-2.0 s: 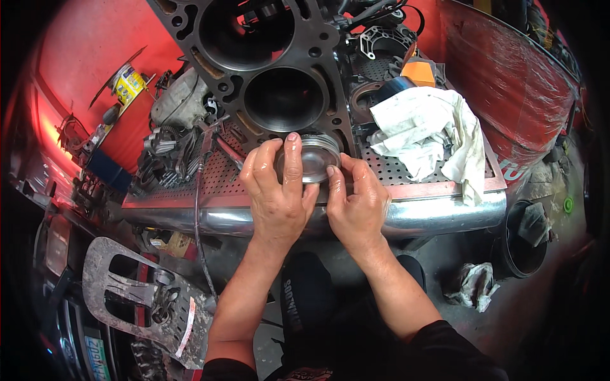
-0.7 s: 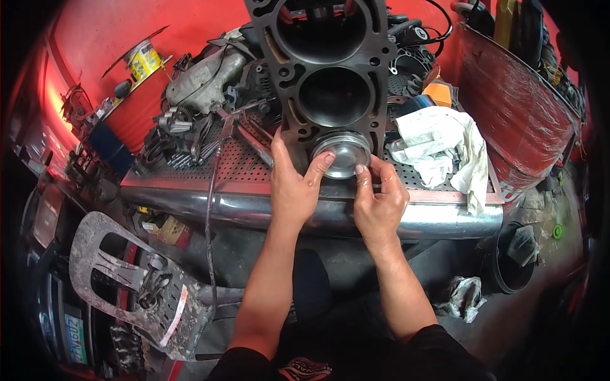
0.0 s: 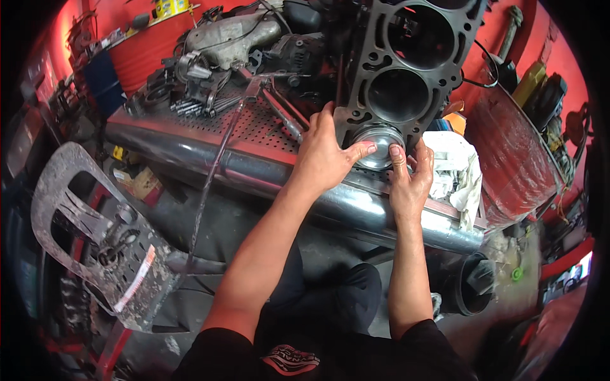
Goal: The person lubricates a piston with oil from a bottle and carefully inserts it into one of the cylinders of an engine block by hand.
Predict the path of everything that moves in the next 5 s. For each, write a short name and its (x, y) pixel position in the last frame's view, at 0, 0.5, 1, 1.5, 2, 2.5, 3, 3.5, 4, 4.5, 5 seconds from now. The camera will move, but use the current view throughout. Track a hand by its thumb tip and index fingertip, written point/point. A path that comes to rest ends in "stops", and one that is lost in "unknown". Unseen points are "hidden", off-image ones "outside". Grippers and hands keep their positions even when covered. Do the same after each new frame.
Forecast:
silver piston: (377, 148) (382, 147) (382, 145) (380, 145) (381, 146) (381, 146) (381, 146) (381, 144) (381, 146) (385, 147) (393, 142)
stained white rag: (455, 171) (455, 171) (455, 171) (455, 171) (455, 171) (496, 193) (476, 179) (463, 189) stops
left hand: (366, 149)/(333, 103) (373, 157)/(332, 101) (376, 156)/(336, 103) (377, 150)/(337, 105) (346, 162)/(323, 119) (483, 154)/(483, 162) (453, 201)/(461, 179) (392, 138)/(345, 83) (380, 148)/(324, 86) (375, 157)/(337, 100) (385, 144)/(339, 95)
right hand: (388, 149)/(413, 136) (379, 170)/(400, 125) (380, 167)/(412, 129) (383, 173)/(415, 136) (445, 171)/(464, 146) (510, 204)/(493, 165) (467, 172)/(476, 162) (391, 153)/(427, 126) (395, 152)/(418, 126) (405, 151)/(432, 124) (421, 142)/(447, 126)

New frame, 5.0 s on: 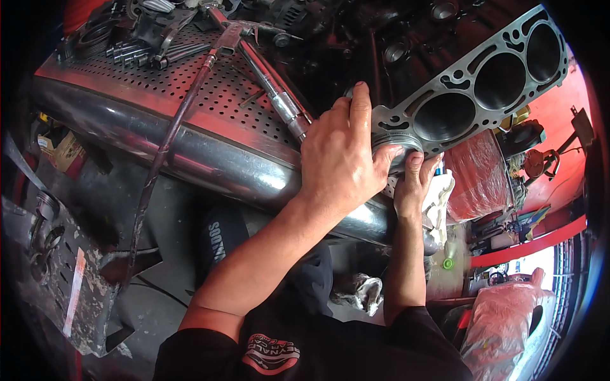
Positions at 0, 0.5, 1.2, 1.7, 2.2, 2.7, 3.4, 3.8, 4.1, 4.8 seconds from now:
silver piston: (396, 149) (388, 152) (371, 143) (343, 131) (323, 111) (310, 103) (353, 137) (365, 148) (377, 147) (398, 154)
left hand: (390, 150)/(360, 81) (378, 162)/(354, 80) (369, 143)/(343, 58) (373, 124)/(348, 64) (373, 134)/(337, 40) (343, 146)/(326, 46) (365, 129)/(328, 58) (372, 140)/(330, 64) (363, 140)/(339, 62) (367, 203)/(359, 165)
right hand: (414, 150)/(435, 137) (401, 155)/(423, 133) (375, 158)/(405, 128) (378, 160)/(405, 139) (354, 227)/(360, 205) (359, 230)/(366, 200) (372, 152)/(401, 138) (375, 154)/(395, 144) (369, 152)/(400, 136) (374, 165)/(437, 138)

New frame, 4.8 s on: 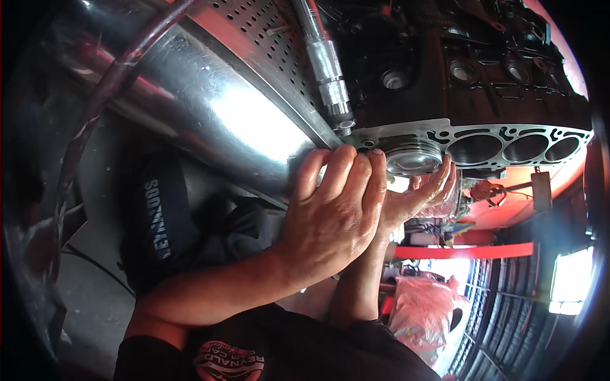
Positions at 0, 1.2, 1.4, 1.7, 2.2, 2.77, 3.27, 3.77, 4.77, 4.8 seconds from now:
stained white rag: (401, 197) (401, 197) (401, 197) (381, 187) (402, 226) (391, 187) (397, 174) (412, 187) stops
left hand: (367, 199)/(378, 158) (342, 191)/(370, 129) (246, 70)/(259, 3) (372, 207)/(396, 182) (399, 250)/(408, 240) (391, 209)/(415, 195) (407, 220)/(428, 193) (424, 228)/(425, 201) (359, 202)/(367, 153) (360, 202)/(367, 153)
right hand: (370, 154)/(446, 155) (362, 165)/(443, 164) (422, 194)/(450, 202) (385, 197)/(392, 190) (409, 235)/(405, 217) (422, 212)/(412, 200) (389, 150)/(389, 151) (416, 221)/(417, 209) (410, 155)/(438, 133) (411, 156)/(438, 133)

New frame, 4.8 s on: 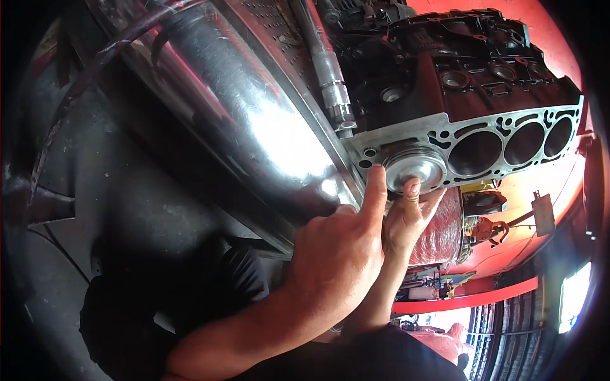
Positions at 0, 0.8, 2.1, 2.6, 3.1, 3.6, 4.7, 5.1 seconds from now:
silver piston: (414, 170) (403, 173) (392, 154) (395, 158) (370, 144) (369, 125) (384, 110) (389, 119)
thin metal blade tool: hidden hidden (434, 176) (444, 152) (387, 78) hidden (362, 186) (368, 174)
left hand: (363, 222)/(370, 168) (344, 218)/(386, 163) (427, 215)/(438, 178) (421, 166)/(460, 142) (380, 140)/(355, 75) (383, 129)/(372, 50) (354, 219)/(353, 177) (366, 198)/(358, 164)
right hand: (414, 177)/(439, 159) (407, 196)/(426, 167) (392, 176)/(412, 174) (399, 165)/(420, 172) (398, 158)/(416, 167) (442, 145)/(505, 160) (434, 148)/(505, 146) unknown

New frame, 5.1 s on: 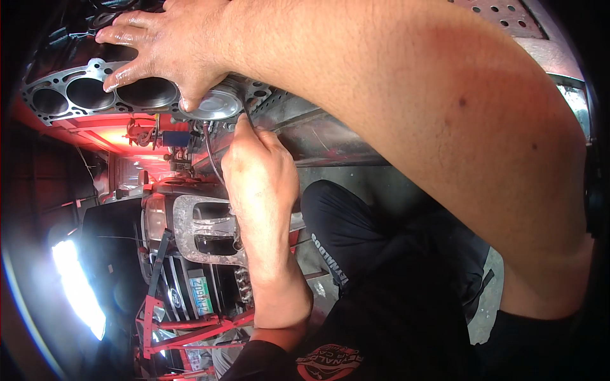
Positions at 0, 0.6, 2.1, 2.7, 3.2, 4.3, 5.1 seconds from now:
silver piston: (215, 100) (213, 104) (236, 38) (241, 7) (235, 23) (231, 90) (232, 91)
thin metal blade tool: (248, 114) (248, 111) hidden hidden hidden (189, 107) (189, 100)
left hand: (258, 127)/(245, 121) (258, 122)/(259, 135) (275, 142)/(268, 119) (275, 134)/(267, 100) (277, 147)/(262, 99) (213, 147)/(187, 115) (198, 142)/(192, 109)

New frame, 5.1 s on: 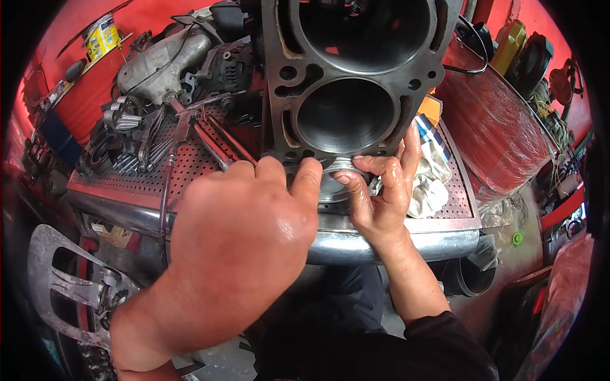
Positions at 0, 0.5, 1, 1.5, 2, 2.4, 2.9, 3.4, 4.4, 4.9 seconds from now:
silver piston: (338, 181) (334, 181) (337, 176) (332, 174) (354, 166) (350, 169) (334, 177) stops
thin metal blade tool: (326, 163) (319, 166) (298, 225) hidden hidden hidden hidden (294, 247) hidden hidden
left hand: (281, 211)/(302, 168) (268, 218)/(304, 165) (312, 252)/(306, 223) (358, 242)/(325, 195) (372, 246)/(335, 200) (363, 246)/(334, 200) (358, 243)/(338, 201) (306, 259)/(281, 226) (246, 201)/(219, 180) (321, 246)/(324, 203)
right hand: (335, 172)/(356, 166) (334, 171)/(357, 166) (368, 156)/(383, 149) (374, 150)/(383, 113) (399, 141)/(408, 111) (395, 141)/(401, 109) (354, 184)/(408, 110) (345, 188)/(410, 118) (334, 196)/(373, 158) (336, 218)/(347, 184)

